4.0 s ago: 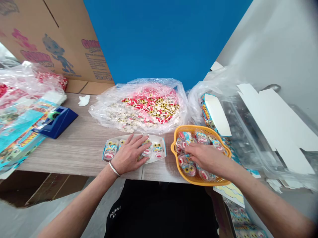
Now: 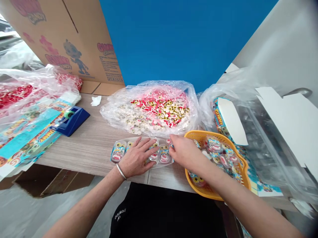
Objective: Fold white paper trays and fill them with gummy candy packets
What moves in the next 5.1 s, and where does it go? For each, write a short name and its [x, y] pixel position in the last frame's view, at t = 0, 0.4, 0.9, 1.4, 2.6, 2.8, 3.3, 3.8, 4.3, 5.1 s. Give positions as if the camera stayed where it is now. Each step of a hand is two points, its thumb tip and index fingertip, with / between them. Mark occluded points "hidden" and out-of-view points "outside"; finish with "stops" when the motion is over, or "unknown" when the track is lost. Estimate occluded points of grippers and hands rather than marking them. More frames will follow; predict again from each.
gummy candy packet: [170, 143] [163, 152] [166, 154] [165, 153] hidden hidden hidden hidden hidden hidden
gummy candy packet: hidden hidden hidden [212, 141] [164, 152] [165, 154] [165, 152] hidden hidden hidden
gummy candy packet: hidden hidden hidden hidden hidden hidden [192, 151] [164, 151] [164, 151] [166, 154]
right hand: [173, 146]/[171, 144] [165, 153]/[162, 149] [172, 146]/[175, 144] [218, 140]/[217, 132] [163, 154]/[167, 145] [163, 152]/[164, 146] [190, 148]/[191, 150] [165, 159]/[164, 144] [166, 155]/[167, 152] [165, 149]/[163, 146]

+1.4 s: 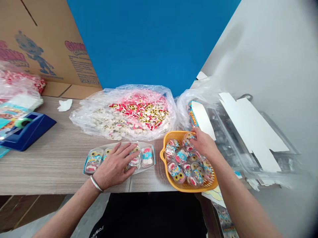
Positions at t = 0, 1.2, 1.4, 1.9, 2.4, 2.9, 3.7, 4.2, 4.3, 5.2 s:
gummy candy packet: [189, 140] [145, 156] [146, 157] [146, 156] hidden hidden hidden hidden hidden hidden
gummy candy packet: hidden hidden hidden [171, 152] [145, 155] [145, 155] [147, 157] stops
right hand: [193, 138]/[192, 132] [145, 158]/[148, 148] [144, 155]/[145, 149] [169, 149]/[170, 150] [146, 163]/[145, 148] [146, 159]/[148, 155] [146, 153]/[144, 150] [175, 160]/[170, 146] [175, 159]/[170, 149] [163, 146]/[163, 147]

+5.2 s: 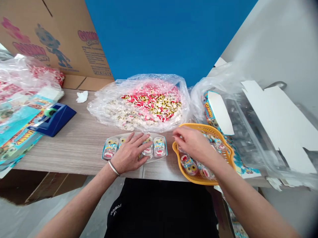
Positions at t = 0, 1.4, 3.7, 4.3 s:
yellow plastic basket of candy packets: [204, 153] [204, 153] [79, 81] [85, 83]
left hand: [147, 155]/[152, 144] [147, 157]/[153, 143] [82, 83]/[86, 87] [101, 130]/[108, 132]
right hand: [176, 137]/[175, 139] [163, 138]/[163, 139] [171, 170]/[172, 148] [159, 161]/[165, 130]

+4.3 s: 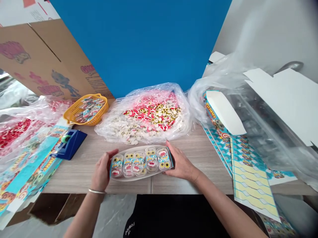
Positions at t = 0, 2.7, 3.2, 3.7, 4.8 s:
paper tray filled with candy packets: [142, 163] [191, 160] stops
clear plastic tray lid: hidden [273, 132] [273, 136] [290, 130] outside
clear plastic tray lid: hidden hidden hidden [286, 133] [312, 122]
right hand: [165, 174]/[166, 140] [279, 133]/[277, 137] [281, 136]/[278, 139] [303, 127]/[300, 136] outside/[315, 141]

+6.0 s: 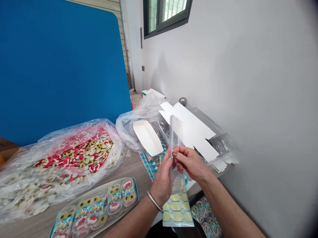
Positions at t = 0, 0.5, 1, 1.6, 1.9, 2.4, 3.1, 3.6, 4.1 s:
clear plastic tray lid: [176, 149] [192, 130] [151, 169] [95, 223] [131, 176] [151, 155] [105, 200] [97, 215] [94, 216]
right hand: [172, 152]/[174, 159] [199, 139]/[202, 146] unknown

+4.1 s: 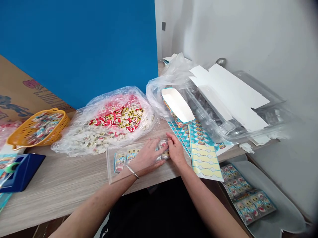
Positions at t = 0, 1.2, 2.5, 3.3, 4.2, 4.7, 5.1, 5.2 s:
left hand: [163, 161]/[167, 147] [121, 163]/[125, 149] [153, 177]/[155, 164] [155, 172]/[162, 159] [159, 174]/[156, 154] [161, 157]/[160, 139] stops
right hand: [169, 139]/[165, 135] [165, 143]/[160, 137] [165, 143]/[161, 138] [157, 143]/[159, 139] [157, 142]/[159, 138] [159, 144]/[161, 136] stops

